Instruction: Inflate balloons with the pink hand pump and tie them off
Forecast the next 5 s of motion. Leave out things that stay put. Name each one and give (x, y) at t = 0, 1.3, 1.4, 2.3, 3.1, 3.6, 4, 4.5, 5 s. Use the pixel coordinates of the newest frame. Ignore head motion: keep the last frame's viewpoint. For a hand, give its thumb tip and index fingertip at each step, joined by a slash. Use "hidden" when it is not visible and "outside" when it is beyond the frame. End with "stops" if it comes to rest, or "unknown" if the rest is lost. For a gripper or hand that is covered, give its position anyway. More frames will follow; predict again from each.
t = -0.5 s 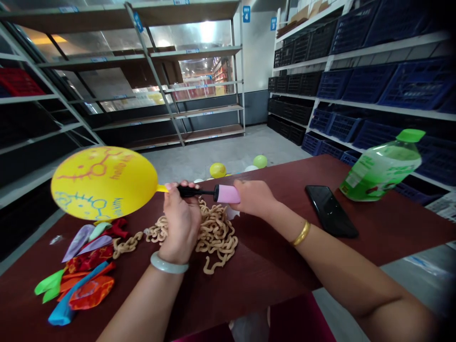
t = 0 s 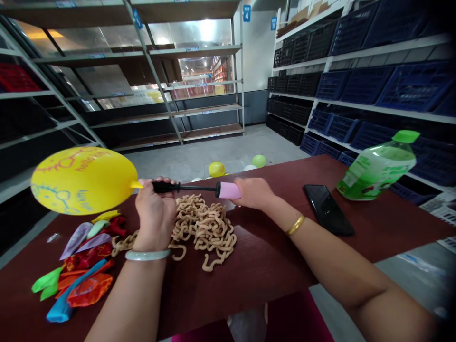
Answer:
yellow Hello Kitty balloon: (84, 181) (94, 207) (100, 200) (91, 195) (62, 202) (109, 178) (64, 196) (110, 183) (59, 196)
left hand: (147, 176)/(153, 180) (156, 177)/(163, 183) (165, 178)/(174, 184) (167, 179)/(176, 185) (138, 175)/(145, 182) (178, 180)/(185, 185) (141, 176)/(147, 183) (182, 182)/(189, 187) (138, 177)/(143, 182)
right hand: (232, 197)/(238, 188) (237, 196)/(243, 184) (233, 199)/(239, 187) (231, 200)/(240, 189) (236, 198)/(241, 190) (225, 206)/(234, 196) (239, 199)/(243, 191) (226, 206)/(235, 195) (236, 199)/(241, 189)

